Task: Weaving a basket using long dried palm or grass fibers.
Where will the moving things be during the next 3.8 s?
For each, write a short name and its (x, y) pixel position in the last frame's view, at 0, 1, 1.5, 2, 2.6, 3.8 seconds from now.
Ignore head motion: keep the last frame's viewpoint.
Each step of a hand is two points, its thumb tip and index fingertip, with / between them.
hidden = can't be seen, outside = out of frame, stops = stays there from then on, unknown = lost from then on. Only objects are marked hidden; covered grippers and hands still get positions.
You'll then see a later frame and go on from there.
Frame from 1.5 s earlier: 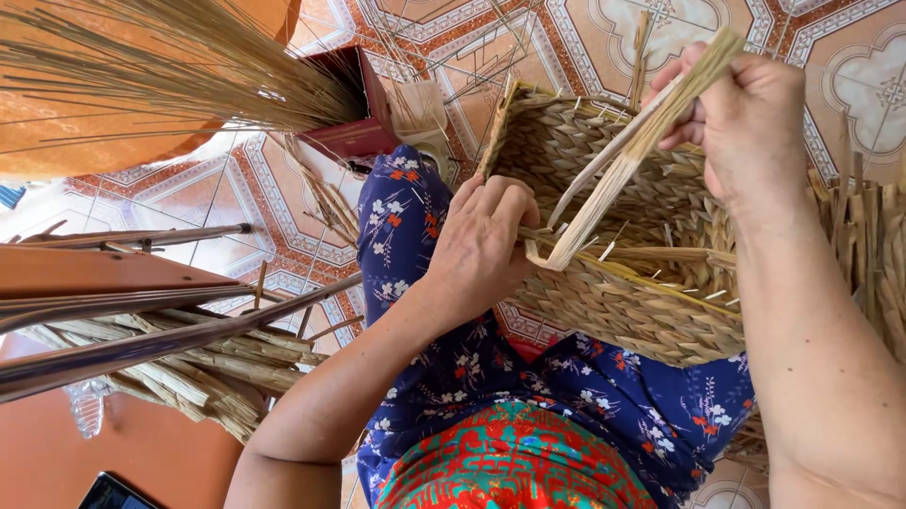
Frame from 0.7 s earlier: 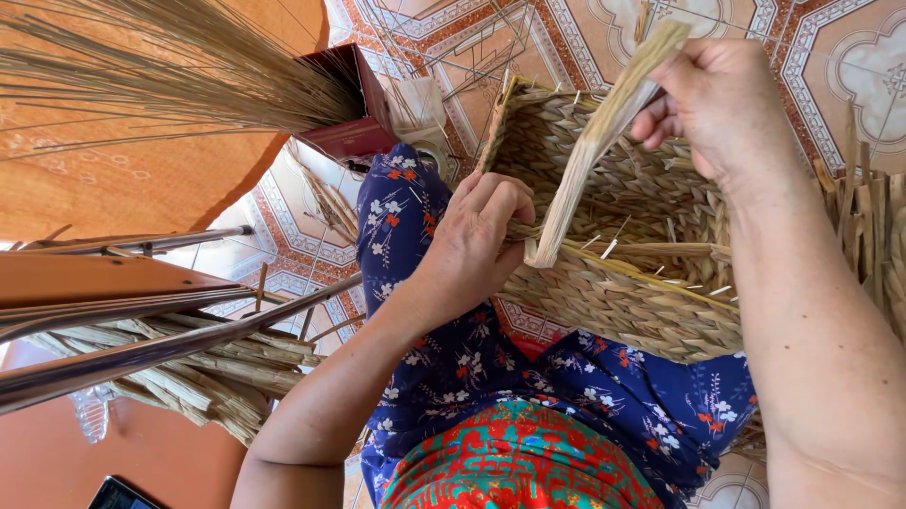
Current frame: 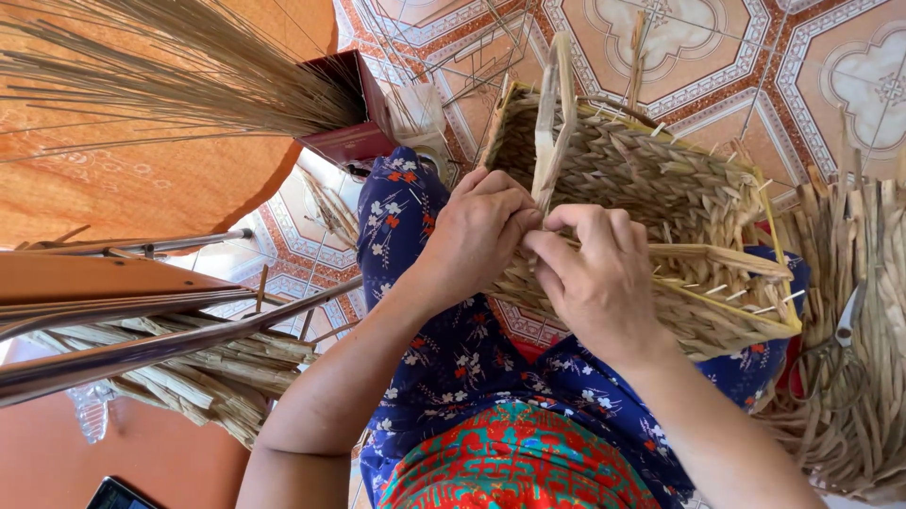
long flat dried fiber strand: (551, 134) (646, 332) (661, 210) (674, 108) (646, 78) (583, 147)
left hand: (534, 218)/(527, 219) (529, 236)/(529, 227) (551, 244)/(541, 230) (556, 235)/(542, 229) (542, 235)/(529, 226) (546, 226)/(533, 220)
right hand: (539, 259)/(536, 240) (841, 491)/(816, 457) unknown

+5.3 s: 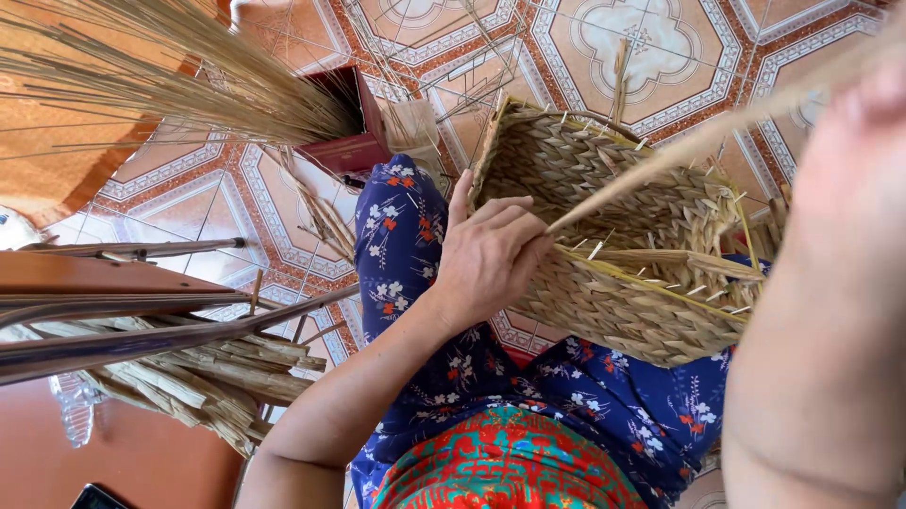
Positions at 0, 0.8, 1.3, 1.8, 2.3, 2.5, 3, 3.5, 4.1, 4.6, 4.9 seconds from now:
long flat dried fiber strand: hidden (661, 126) (643, 143) (585, 182) (557, 192) (591, 373) (597, 400) (552, 371) (738, 201) (681, 133) (701, 147)
left hand: (550, 243)/(543, 239) (556, 258)/(548, 238) (550, 258)/(543, 241) (543, 261)/(543, 237) (541, 238)/(535, 239) (544, 236)/(535, 238) (546, 234)/(529, 232) (531, 252)/(559, 236) (541, 258)/(559, 248) (562, 246)/(552, 243) (551, 264)/(550, 255)

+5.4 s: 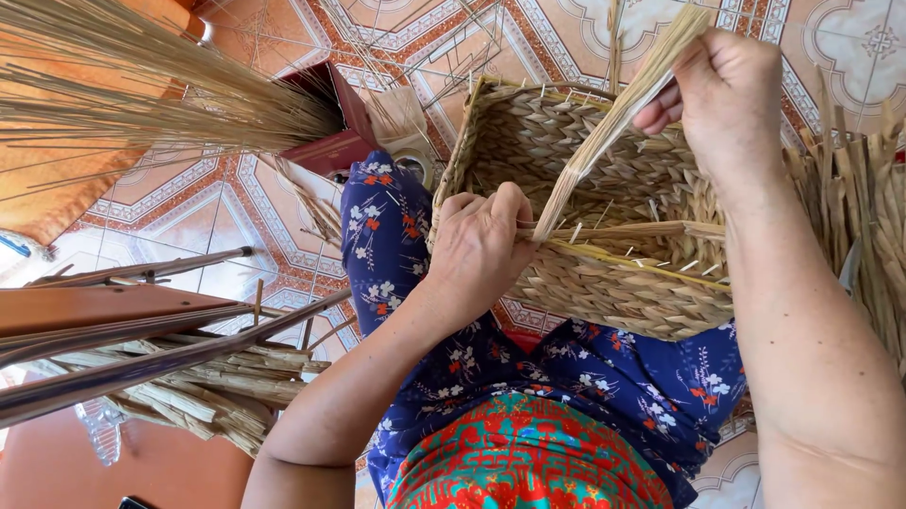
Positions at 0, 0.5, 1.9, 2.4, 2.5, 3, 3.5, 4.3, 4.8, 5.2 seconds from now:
woven rectangular basket: (596, 209) (601, 209) (605, 203) (591, 178) (591, 187) (600, 203) (586, 203) (589, 201) (597, 209) (598, 208)
long flat dried fiber strand: (623, 113) (599, 120) (564, 149) (551, 145) (542, 142) (683, 382) (714, 427) (689, 52) (702, 77) (655, 103)
left hand: (531, 245)/(520, 219) (526, 246)/(521, 218) (542, 224)/(539, 217) (540, 209)/(530, 208) (537, 213)/(529, 210) (542, 207)/(527, 210) (538, 217)/(527, 205) (553, 216)/(547, 218) (557, 221)/(554, 217) (562, 240)/(550, 217)
right hand: (670, 35)/(643, 66) (634, 50)/(607, 82) (578, 174)/(582, 183) (555, 243)/(559, 228) (556, 247)/(560, 237) (679, 397)/(687, 367) (611, 319)/(603, 306) outside outside/(749, 23) (667, 61)/(648, 80)

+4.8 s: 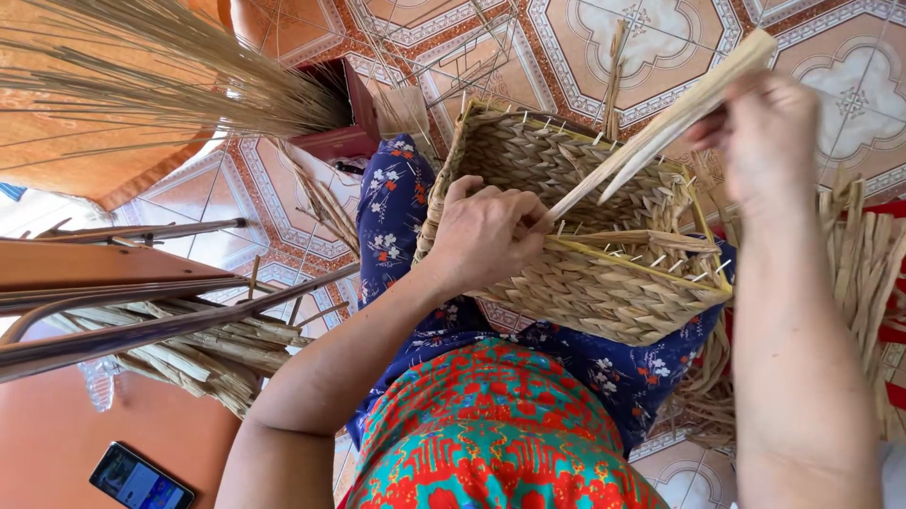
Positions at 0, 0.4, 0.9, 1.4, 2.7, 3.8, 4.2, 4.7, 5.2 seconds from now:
long flat dried fiber strand: (672, 120) (633, 138) (582, 152) (556, 186) (548, 360) (637, 130) (605, 142) (569, 185) (571, 219)
left hand: (540, 230)/(538, 226) (543, 247)/(535, 226) (539, 238)/(535, 229) (529, 221)/(518, 224) (527, 248)/(542, 241) (548, 250)/(543, 235) (550, 251)/(542, 224) (550, 232)/(544, 234) (553, 233)/(539, 230)
right hand: (735, 61)/(714, 82) (645, 104)/(628, 118) (590, 130)/(578, 148) (540, 264)/(548, 253) (591, 408)/(550, 361) (679, 81)/(655, 100) (608, 120)/(592, 143) (580, 181)/(600, 189) (565, 309)/(573, 305)

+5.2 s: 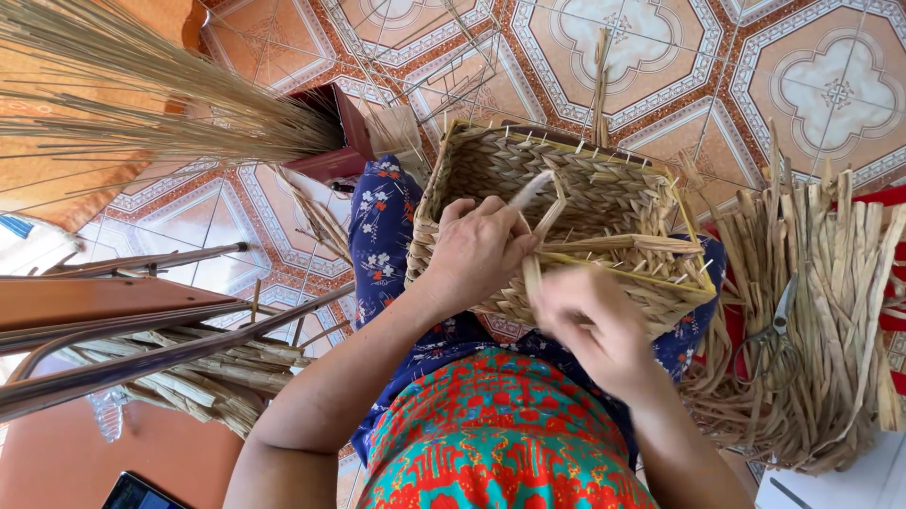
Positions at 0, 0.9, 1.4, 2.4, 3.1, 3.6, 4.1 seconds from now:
long flat dried fiber strand: (545, 223) (447, 302) (644, 359) (620, 146) (602, 163) (597, 168) (553, 203)
left hand: (533, 239)/(520, 237) (521, 244)/(510, 244) (520, 258)/(530, 247) (536, 245)/(527, 239) (537, 258)/(523, 243) (537, 266)/(519, 242) (536, 253)/(522, 249)
right hand: (546, 309)/(552, 305) (521, 293)/(527, 281) (632, 362)/(634, 353) (669, 85)/(649, 76) (636, 114)/(616, 131) (626, 119)/(608, 136) (569, 188)/(569, 207)

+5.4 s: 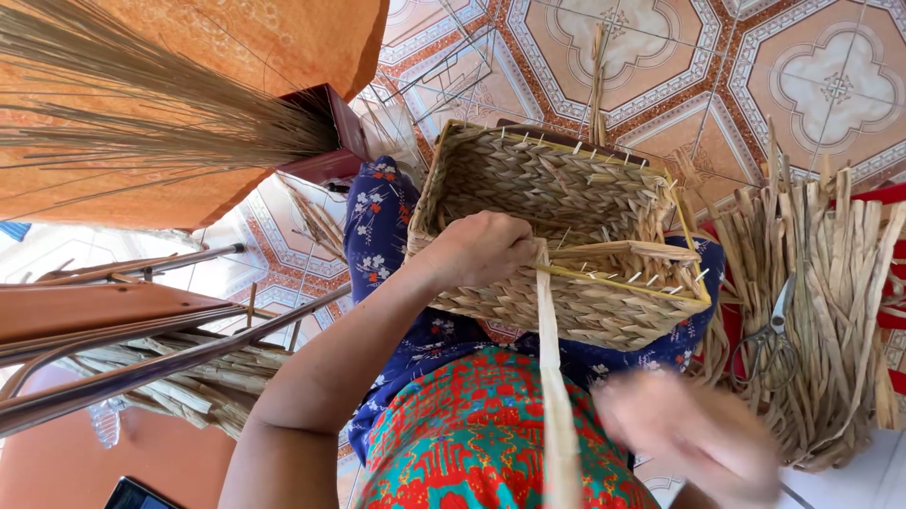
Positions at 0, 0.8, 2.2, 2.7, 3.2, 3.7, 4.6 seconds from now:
long flat dried fiber strand: (555, 389) (613, 369) (587, 182) (583, 184) (575, 179) (557, 211) (581, 343)
left hand: (534, 246)/(517, 254) (536, 273)/(544, 261) (540, 270)/(536, 247) (539, 277)/(538, 261) (544, 272)/(534, 241) (547, 251)/(535, 247) (545, 255)/(531, 244)
right hand: (617, 404)/(607, 376) (557, 375)/(551, 346) (607, 140)/(591, 152) (604, 139)/(588, 158) (591, 145)/(574, 166) (562, 269)/(567, 243) (555, 327)/(550, 313)

